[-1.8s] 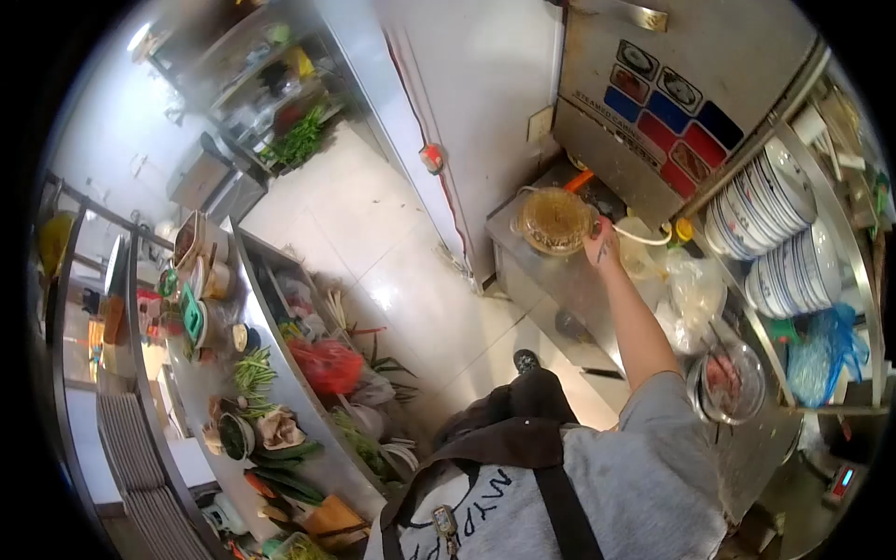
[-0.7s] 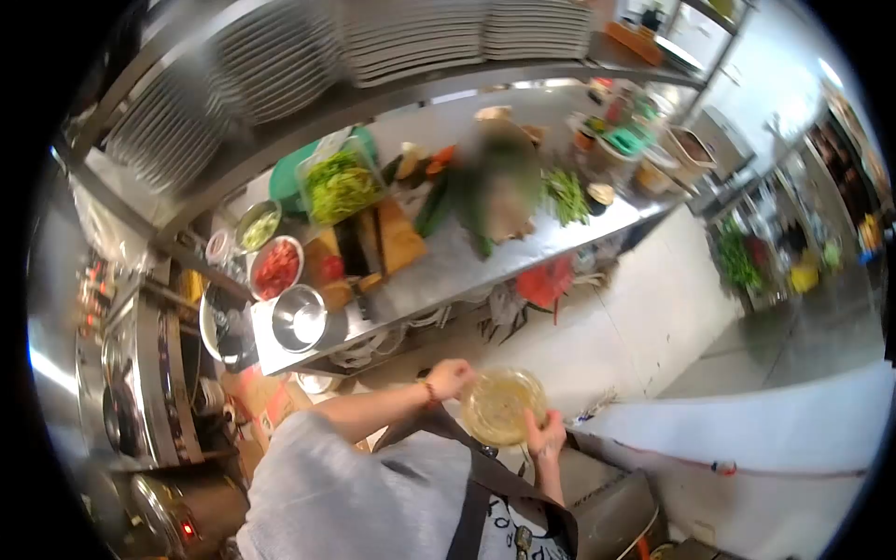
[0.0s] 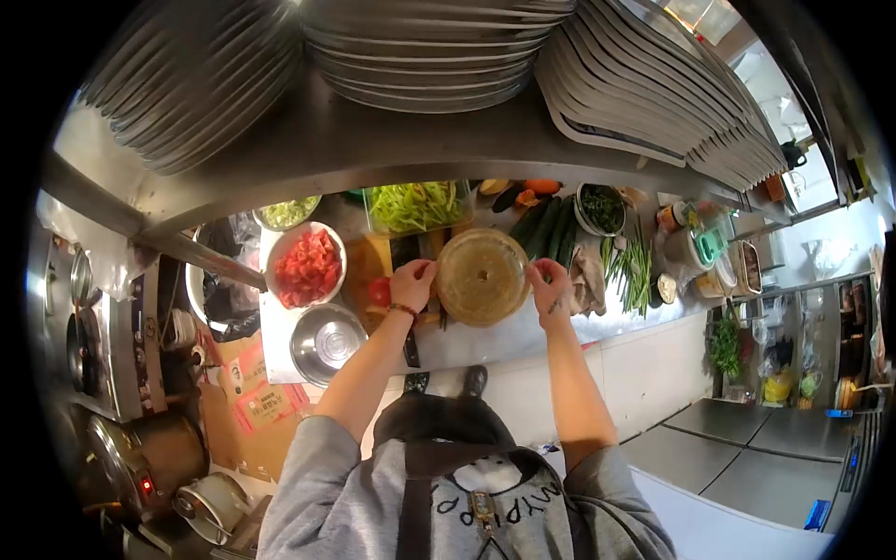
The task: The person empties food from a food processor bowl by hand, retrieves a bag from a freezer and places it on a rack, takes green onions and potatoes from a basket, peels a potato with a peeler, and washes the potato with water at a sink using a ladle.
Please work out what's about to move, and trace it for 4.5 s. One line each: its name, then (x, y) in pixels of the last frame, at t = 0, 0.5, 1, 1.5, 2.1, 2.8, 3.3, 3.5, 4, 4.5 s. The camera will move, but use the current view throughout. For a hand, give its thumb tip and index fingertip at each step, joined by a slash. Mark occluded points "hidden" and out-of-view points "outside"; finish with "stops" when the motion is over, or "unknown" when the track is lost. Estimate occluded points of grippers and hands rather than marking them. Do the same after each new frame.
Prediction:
clear yellowish plastic lid: (483, 276) (480, 291) (489, 256) (491, 244) (483, 224) (502, 222) (483, 231) (454, 224) (475, 229) (452, 227)
left hand: (431, 266)/(429, 268) (416, 272)/(438, 259) (476, 298)/(465, 250) (448, 242)/(449, 223) (459, 234)/(456, 218) (483, 242)/(480, 220) (458, 257)/(459, 239) (431, 256)/(426, 237) (450, 242)/(447, 219) (422, 242)/(416, 219)
right hand: (527, 267)/(531, 265) (540, 322)/(544, 321) (512, 247)/(509, 232) (476, 300)/(464, 287) (501, 284)/(490, 260) (490, 268)/(504, 241) (501, 284)/(496, 246) (505, 300)/(497, 267) (485, 289)/(479, 257) (490, 282)/(485, 246)

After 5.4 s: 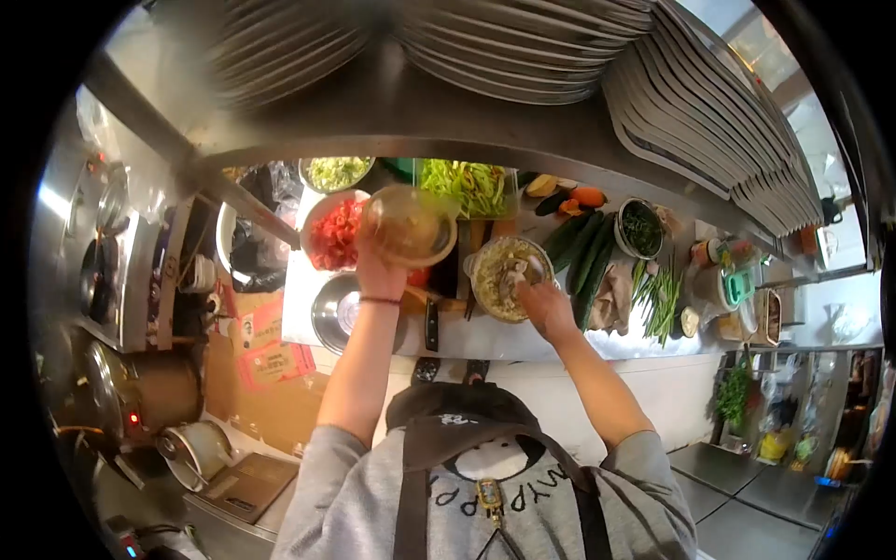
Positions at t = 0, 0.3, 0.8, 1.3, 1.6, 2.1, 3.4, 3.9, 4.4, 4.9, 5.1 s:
steel food processor bowl: (510, 279) (510, 279) (510, 279) (508, 280) (505, 289) (333, 302) (306, 292) (315, 286) (312, 288) (302, 283) (298, 281)
clear yellowish plastic lid: (409, 225) (436, 198) (428, 226) stops
food processor blade: (515, 273) (519, 274) (582, 285) (561, 307) (558, 307) stops
left hand: (363, 230)/(377, 213) (396, 201)/(405, 195) (430, 255)/(426, 249) (494, 311)/(484, 287) (481, 337)/(483, 305) (324, 352)/(293, 315) (278, 333)/(263, 293) (301, 331)/(273, 296) (312, 336)/(280, 296) (302, 331)/(271, 290) (295, 332)/(266, 291)
right hand: (520, 299)/(520, 288) (532, 300)/(528, 286) (596, 298)/(603, 291) (566, 315)/(569, 299) (572, 298)/(573, 281) (385, 288)/(386, 267) (286, 332)/(290, 326) (316, 328)/(316, 324) (312, 301)/(305, 282) (313, 321)/(317, 309) (308, 327)/(309, 316)

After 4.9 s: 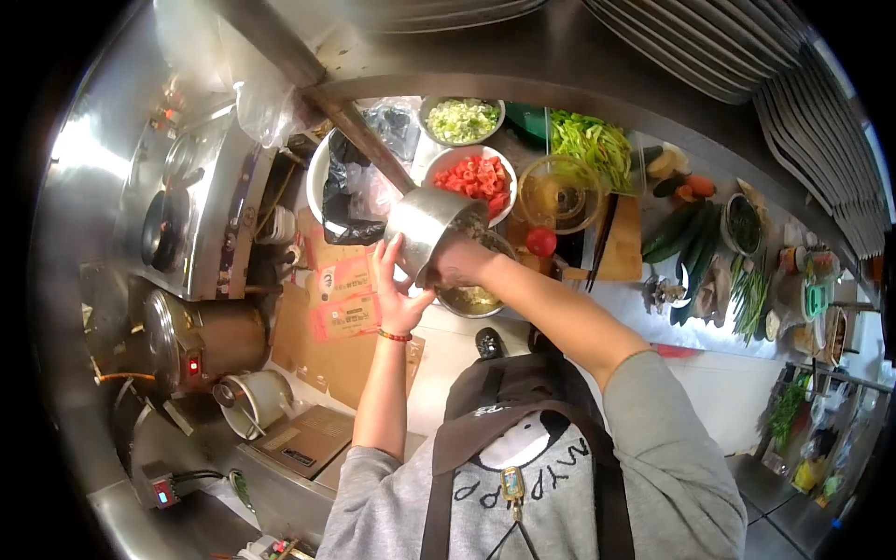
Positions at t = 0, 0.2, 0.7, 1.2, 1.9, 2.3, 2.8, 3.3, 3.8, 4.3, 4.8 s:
steel food processor bowl: (435, 235) (431, 233) (434, 227) (443, 217) (452, 223) (453, 212) (462, 223) (467, 208) (473, 207) (440, 203) (450, 255)
left hand: (429, 286)/(398, 240) (421, 287)/(393, 240) (426, 283)/(395, 234) (434, 275)/(402, 223) (425, 264)/(389, 209) (426, 256)/(396, 206) (438, 259)/(412, 200) (442, 262)/(419, 205) (449, 261)/(426, 206) (435, 266)/(395, 213) (451, 310)/(418, 269)
right hand: (441, 276)/(444, 265) (432, 282)/(432, 271) (424, 259)/(423, 242) (446, 237)/(440, 205) (446, 220)/(428, 200) (445, 194)/(432, 173) (454, 236)/(440, 223) (462, 217)/(456, 192) (452, 220)/(438, 216) (493, 242)/(467, 243) (513, 246)/(478, 240)

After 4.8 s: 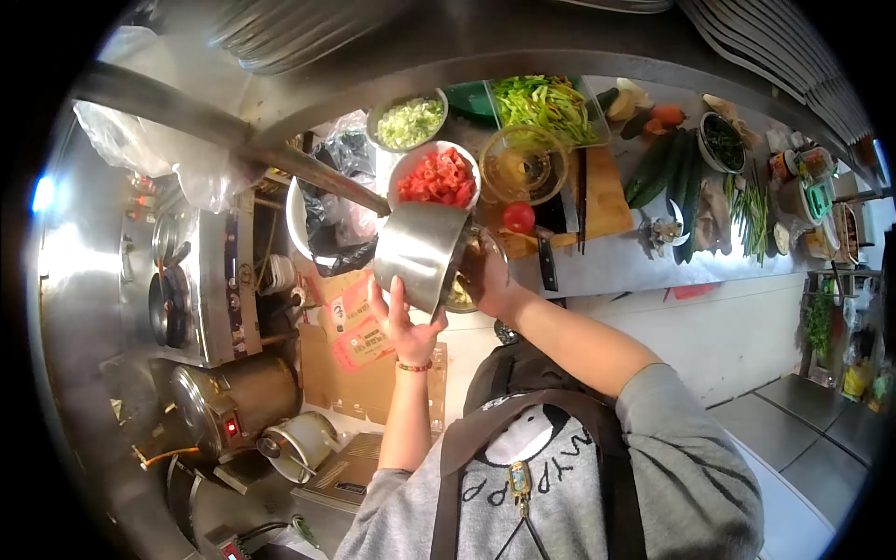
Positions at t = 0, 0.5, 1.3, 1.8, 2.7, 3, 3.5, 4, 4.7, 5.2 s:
steel food processor bowl: (423, 258) (384, 222) (372, 244) (497, 258) (519, 257) (527, 260) (553, 257) (534, 270) (544, 269) (521, 267)
food processor blade: (665, 231) (665, 231) (665, 231) (667, 230) (663, 240) (658, 248) (580, 249) (533, 289) (541, 274) (515, 268)
left hand: (440, 310)/(395, 280) (414, 283)/(344, 257) (391, 294)/(331, 276) (475, 301)/(447, 278) (502, 295)/(467, 276) (509, 298)/(472, 274) (531, 292)/(498, 265) (516, 307)/(477, 278) (525, 304)/(488, 271) (508, 309)/(467, 276)
right hand: (484, 230)/(450, 234) (462, 258)/(450, 259) (537, 268)/(529, 247) (680, 232)/(682, 232) (655, 240)/(662, 225) (660, 244)/(666, 240) (619, 243)/(619, 248) (573, 304)/(562, 279) (571, 278)/(572, 262) (537, 265)/(539, 251)

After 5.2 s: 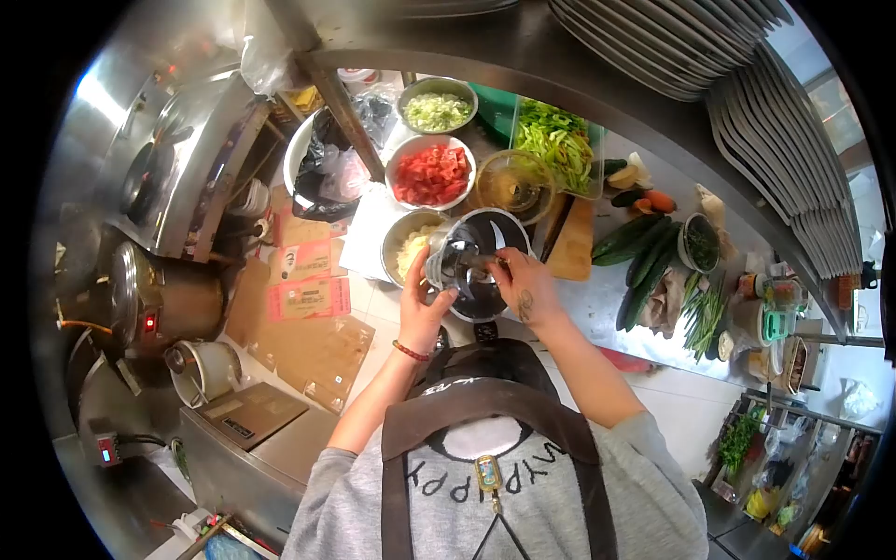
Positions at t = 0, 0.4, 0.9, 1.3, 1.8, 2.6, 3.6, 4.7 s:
steel food processor bowl: (479, 263) (458, 260) (343, 281) (249, 309) (160, 214) (144, 110) (163, 103) (174, 90)
clear yellowish plastic lid: (515, 186) (515, 186) (515, 186) (554, 175) (321, 232) (222, 91) (198, 101) (166, 81)
food processor blade: (473, 262) (447, 262) (345, 283) (240, 308) (145, 215) (142, 109) (160, 97) (169, 82)
left hand: (453, 294)/(429, 252) (435, 292)/(407, 252) (334, 323)/(343, 302) (251, 342)/(260, 324) (146, 243)/(163, 226) (142, 113)/(135, 127) (163, 111)/(167, 109) (176, 99)/(182, 99)
right hand: (493, 265)/(500, 254) (460, 267)/(471, 255) (564, 204)/(560, 204) (593, 201)/(583, 201) (361, 229)/(361, 236) (239, 86)/(239, 89) (213, 94)/(216, 95) (175, 79)/(182, 71)

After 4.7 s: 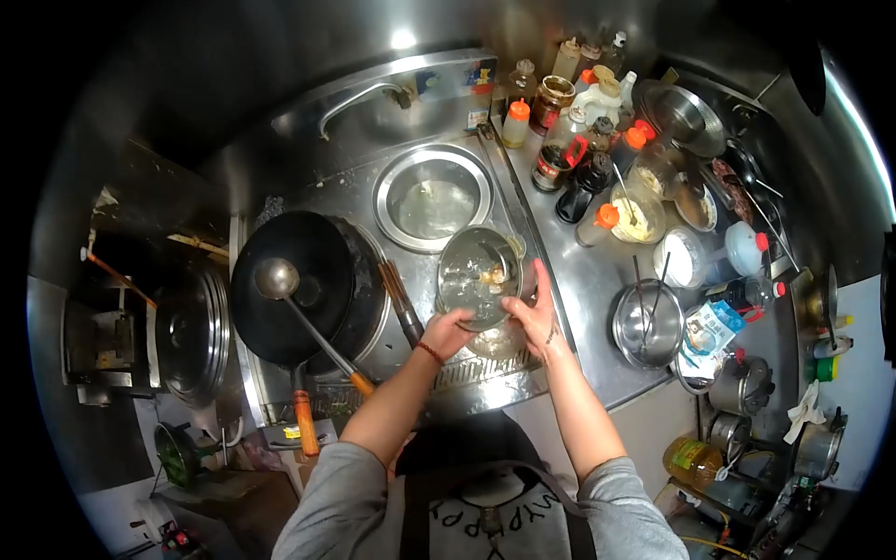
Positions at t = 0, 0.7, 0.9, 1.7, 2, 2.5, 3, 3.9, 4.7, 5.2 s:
steel food processor bowl: (480, 277) (524, 277) (497, 287) (406, 267) (425, 284) (397, 267) (361, 260) outside hidden hidden
clear yellowish plastic lid: (493, 340) (493, 340) (493, 340) (466, 339) (469, 338) (474, 374) (495, 402) hidden hidden hidden
food processor blade: (491, 277) (498, 280) (500, 280) (411, 263) (399, 261) (377, 258) (353, 255) outside hidden hidden
left hand: (465, 309)/(472, 299) (478, 294)/(481, 274) (458, 287)/(466, 265) (398, 292)/(365, 241) (402, 327)/(403, 271) (381, 312)/(361, 263) (337, 285)/(305, 243) outside unknown
right hand: (506, 303)/(534, 261) (534, 323)/(560, 269) (538, 304)/(542, 277) (483, 345)/(489, 331) (482, 350)/(466, 333) (466, 346)/(458, 327) (469, 367)/(465, 348) outside unknown

